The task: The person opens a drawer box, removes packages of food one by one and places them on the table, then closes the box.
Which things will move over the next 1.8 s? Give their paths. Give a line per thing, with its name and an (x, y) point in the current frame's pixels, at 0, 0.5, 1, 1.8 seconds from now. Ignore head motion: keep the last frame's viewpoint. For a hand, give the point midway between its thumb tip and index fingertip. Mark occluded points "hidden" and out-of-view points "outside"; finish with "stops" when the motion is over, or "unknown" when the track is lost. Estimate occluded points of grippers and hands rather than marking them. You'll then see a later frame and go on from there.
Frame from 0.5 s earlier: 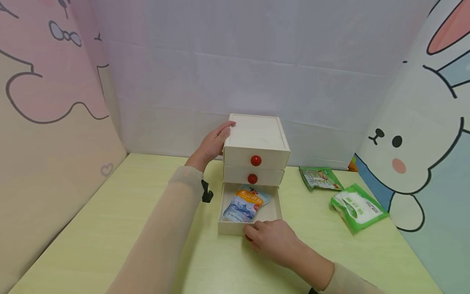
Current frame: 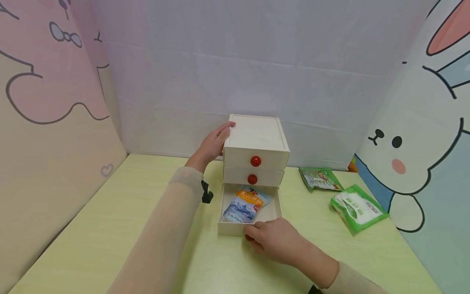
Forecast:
right hand: (248, 240) (252, 209) (249, 204) (257, 204)

